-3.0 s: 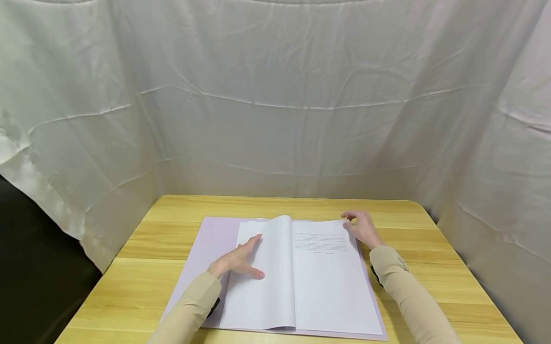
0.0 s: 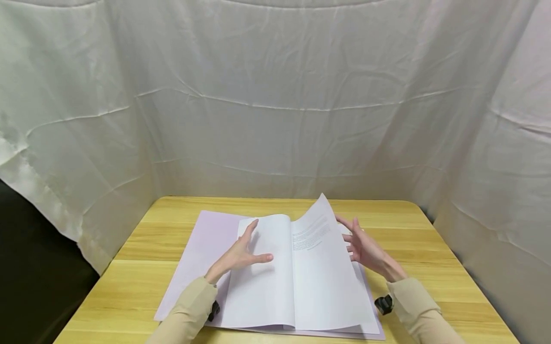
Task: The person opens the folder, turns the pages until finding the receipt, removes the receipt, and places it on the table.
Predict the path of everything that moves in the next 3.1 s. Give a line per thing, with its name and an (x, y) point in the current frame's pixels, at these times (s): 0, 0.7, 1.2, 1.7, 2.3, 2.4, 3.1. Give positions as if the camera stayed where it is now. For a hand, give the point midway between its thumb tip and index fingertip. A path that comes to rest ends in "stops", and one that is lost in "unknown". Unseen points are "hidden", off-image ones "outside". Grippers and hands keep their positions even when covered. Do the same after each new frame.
white page with short paragraph: (326, 267) (316, 266) (305, 266) (298, 264) (289, 264) (286, 264) (272, 265)
left hand: (266, 237) (273, 234) (279, 232) (281, 228) (277, 229) (275, 231) (261, 237)
right hand: (346, 219) (335, 220) (327, 219) (322, 220) (318, 222) (319, 222) (329, 224)

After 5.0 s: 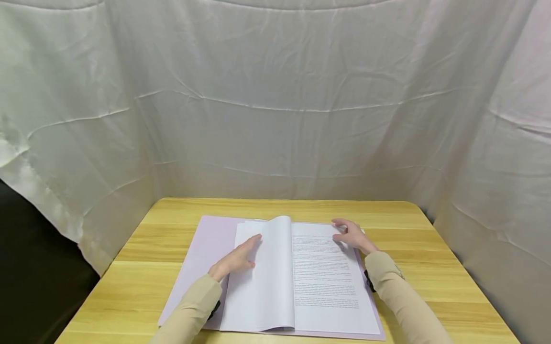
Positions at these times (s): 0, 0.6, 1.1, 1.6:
right hand: (334, 229) (337, 227) (341, 221) (343, 219)

